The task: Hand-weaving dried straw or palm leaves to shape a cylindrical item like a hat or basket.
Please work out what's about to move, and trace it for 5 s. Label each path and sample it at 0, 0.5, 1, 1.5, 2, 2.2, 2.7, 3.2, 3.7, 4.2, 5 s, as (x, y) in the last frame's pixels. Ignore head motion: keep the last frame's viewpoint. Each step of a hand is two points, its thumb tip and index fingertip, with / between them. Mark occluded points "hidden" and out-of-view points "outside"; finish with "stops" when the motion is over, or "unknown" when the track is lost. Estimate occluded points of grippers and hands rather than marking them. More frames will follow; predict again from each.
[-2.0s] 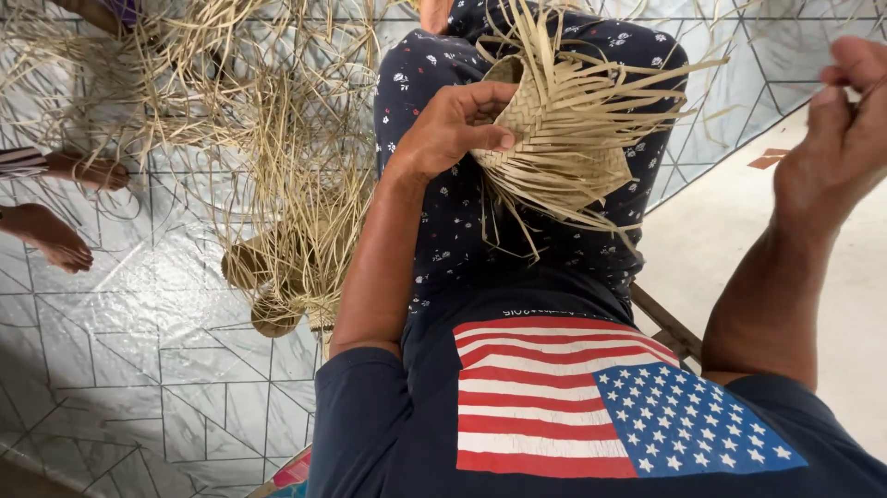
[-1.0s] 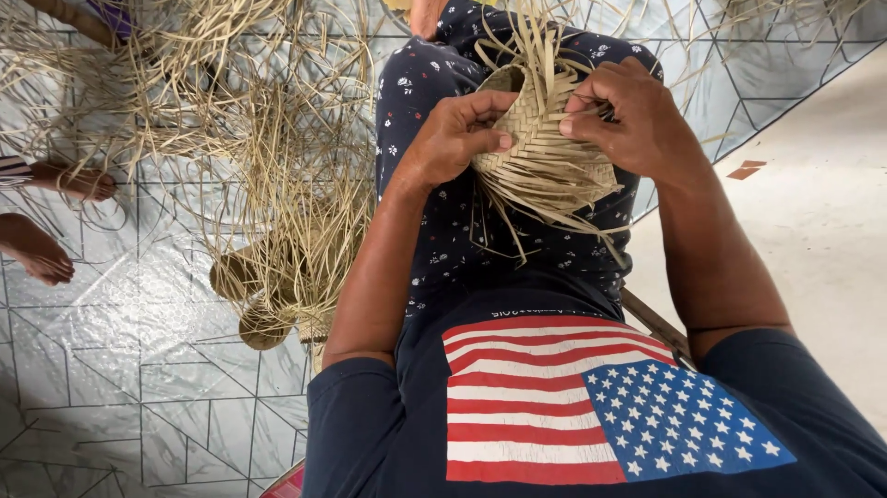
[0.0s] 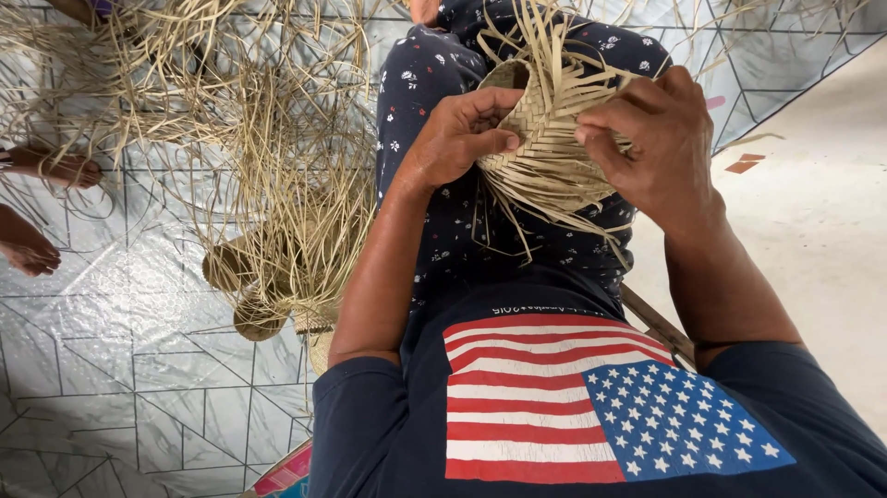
woven straw basket with loose strands: (552, 134) (546, 134) (549, 137) (550, 137) (554, 141) (552, 146) (548, 152) (552, 151) (555, 160) stops
small purple-handled knife: (711, 104) (695, 101) (680, 99) (666, 97) (669, 103) (665, 108) (684, 134) (688, 141) (692, 143) hidden hidden
left hand: (517, 144)/(531, 104) (537, 143)/(536, 106) (537, 154)/(535, 112) (539, 154)/(539, 111) (531, 148)/(535, 114) (535, 141)/(529, 115) (506, 129)/(523, 119) (517, 148)/(527, 111) (526, 164)/(530, 132) (530, 160)/(523, 102) (527, 147)/(516, 70)
right hand: (578, 124)/(584, 124) (568, 123)/(586, 128) (564, 124)/(579, 128) (558, 116)/(576, 128) (562, 122)/(578, 130) (557, 124)/(572, 133) (565, 147)/(582, 137) (572, 151)/(588, 137) (573, 157)/(590, 151) (557, 124)/(554, 113) (551, 155)/(570, 119)

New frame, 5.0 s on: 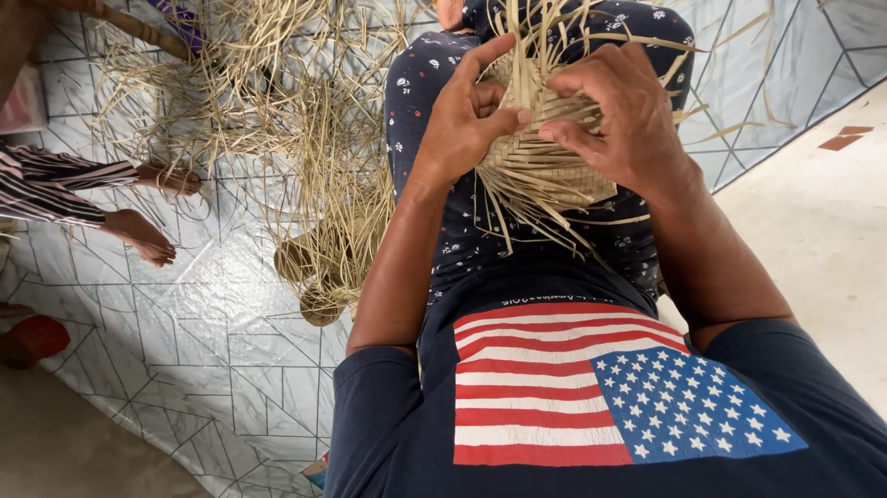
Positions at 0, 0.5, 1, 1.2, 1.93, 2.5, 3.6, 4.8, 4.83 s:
left hand: (523, 119)/(507, 41) (516, 98)/(507, 55) (520, 110)/(510, 110) (520, 132)/(515, 123) (527, 155)/(526, 153) (532, 165)/(529, 163) (519, 232)/(488, 215) (512, 167)/(500, 151) (513, 166)/(503, 155)
right hand: (539, 125)/(558, 85) (600, 89)/(583, 41) (611, 98)/(586, 103) (595, 101)/(579, 106) (593, 97)/(579, 102) (598, 114)/(569, 116) (569, 104)/(581, 106) (574, 108)/(576, 108) (574, 109)/(576, 109)

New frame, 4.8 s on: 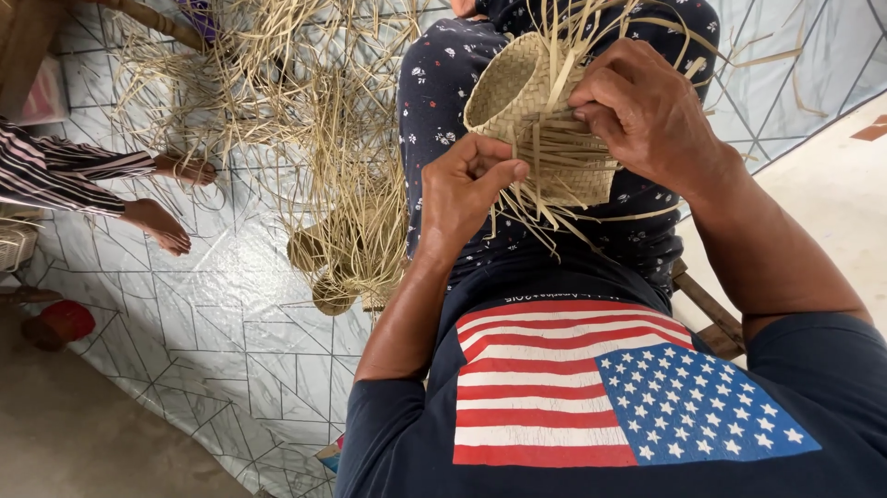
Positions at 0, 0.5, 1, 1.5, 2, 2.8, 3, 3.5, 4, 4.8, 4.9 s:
woven straw basket with loose strands: (543, 125) (543, 126) (544, 125) (544, 125) (544, 127) (557, 125) (559, 124) (560, 123) (557, 121) (563, 123) (563, 125)
small purple-handled knife: hidden hidden hidden hidden hidden (617, 94) (628, 91) (673, 85) (720, 90) (758, 85) (755, 86)
left hand: (520, 167)/(510, 155) (518, 163)/(511, 171) (514, 151)/(504, 163) (511, 157)/(503, 168) (509, 144)/(501, 159) (527, 119)/(509, 134) (514, 111)/(515, 130) (500, 99)/(508, 120) (524, 128)/(508, 121) (529, 126)/(523, 103) (524, 123)/(521, 107)
right hand: (585, 104)/(587, 105) (586, 108)/(584, 109) (589, 111)/(581, 111) (589, 113)/(581, 115) (590, 110)/(585, 114) (590, 91)/(586, 108) (602, 87)/(596, 106) (650, 65)/(643, 99) (718, 84)/(705, 82) (746, 95)/(735, 71) (746, 100)/(735, 74)

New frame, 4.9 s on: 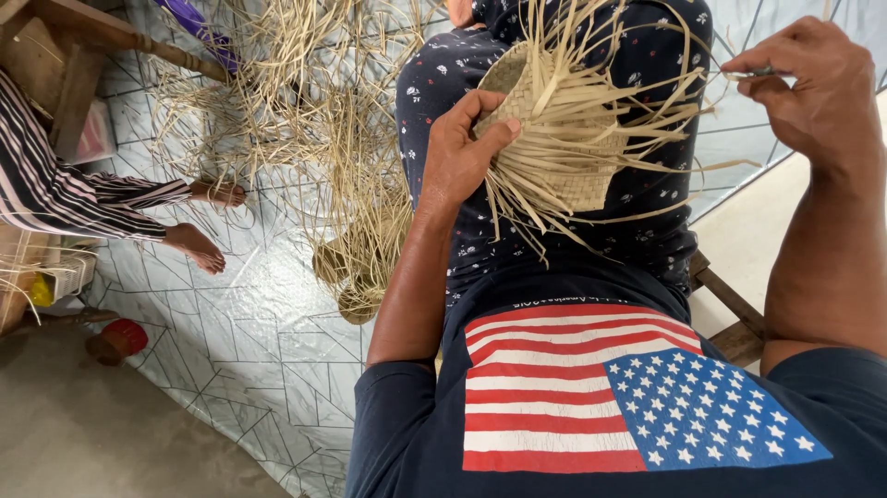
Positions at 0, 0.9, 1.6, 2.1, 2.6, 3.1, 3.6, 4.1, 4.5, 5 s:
woven straw basket with loose strands: (553, 127) (555, 83) (540, 111) (540, 115) (537, 115) (538, 121) (533, 127) (535, 105) (536, 116) (543, 142)
small purple-handled knife: (758, 72) hidden (686, 76) hidden hidden hidden hidden hidden hidden (713, 105)
left hand: (514, 128)/(510, 111) (496, 112)/(499, 104) (500, 119)/(506, 114) (510, 121)/(512, 121) (506, 104)/(497, 123) (517, 110)/(484, 127) (518, 104)/(496, 107) (533, 155)/(527, 148) (529, 152)/(542, 154) (504, 154)/(497, 131)
right hand: (750, 86)/(735, 61) (749, 89)/(740, 85) (549, 84)/(556, 90) (545, 98)/(557, 95) (544, 98)/(559, 95) (538, 93)/(557, 99) (534, 123)/(545, 127) (556, 186)/(543, 136) (604, 101)/(602, 93) (584, 129)/(573, 144)

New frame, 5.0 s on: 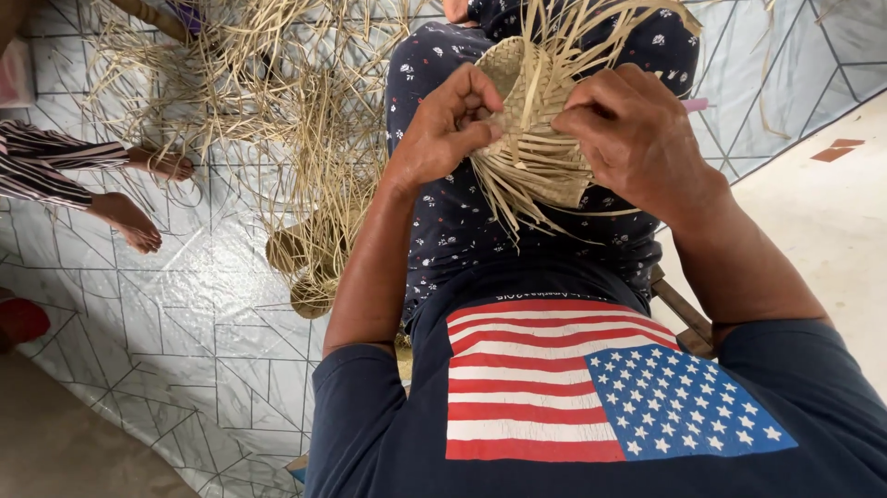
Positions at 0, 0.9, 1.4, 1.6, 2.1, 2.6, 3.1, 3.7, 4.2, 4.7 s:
woven straw basket with loose strands: (538, 125) (552, 101) (554, 96) (567, 74) (558, 37) (589, 40) (569, 41) (543, 103) (548, 118) (543, 121)
small purple-handled knife: (692, 105) (692, 125) (717, 95) (703, 154) (580, 162) hidden hidden hidden (675, 129) (697, 114)
left hand: (499, 133)/(496, 108) (517, 84)/(521, 93) (509, 77)/(514, 88) (500, 66)/(506, 76) (506, 65)/(514, 65) (487, 59)/(496, 57) (492, 66)/(497, 74) (531, 102)/(501, 124) (535, 115)/(500, 133) (533, 105)/(509, 134)
right hand: (575, 117)/(566, 129) (568, 107)/(569, 111) (591, 88)/(589, 93) (585, 140)/(583, 128) (555, 110)/(552, 57) (509, 184)/(481, 156) (595, 177)/(602, 132) (542, 207)/(535, 162) (621, 124)/(637, 126) (573, 116)/(587, 123)

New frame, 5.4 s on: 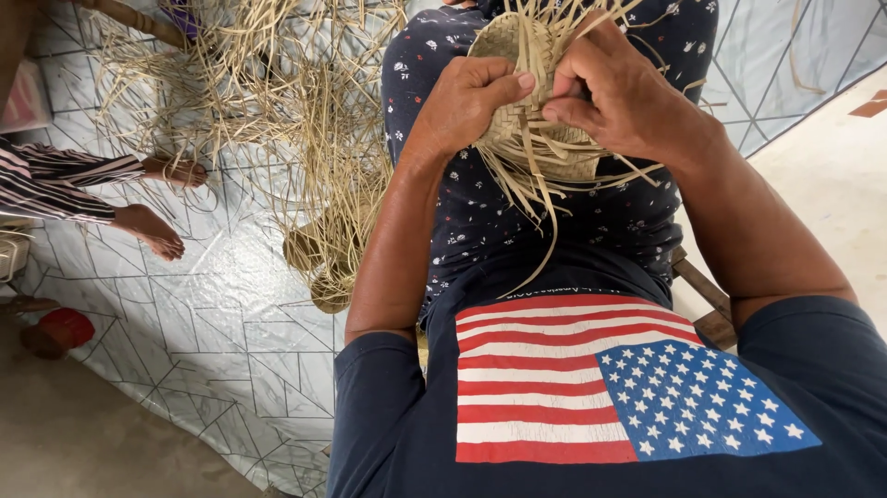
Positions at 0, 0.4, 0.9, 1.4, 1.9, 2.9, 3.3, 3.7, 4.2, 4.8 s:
woven straw basket with loose strands: (541, 100) (544, 97) (548, 96) (546, 98) (546, 97) (537, 89) (539, 100) (538, 68) (555, 27) outside
small purple-handled knife: (641, 84) (605, 88) (611, 86) (617, 83) (623, 81) (590, 104) (601, 79) hidden hidden hidden
left hand: (528, 80)/(498, 113) (518, 117)/(526, 88) (516, 112)/(521, 89) (519, 111)/(527, 83) (519, 109)/(527, 82) (502, 123)/(479, 112) (561, 24)/(544, 24) outside (468, 25)/(451, 11) (460, 53)/(443, 38)
right hand: (552, 111)/(576, 92) (586, 96)/(590, 89) (597, 93)/(591, 97) (586, 104)/(592, 103) (577, 95)/(595, 81) (579, 108)/(586, 98) (587, 82)/(592, 79) (611, 51)/(611, 29) (634, 17)/outside outside

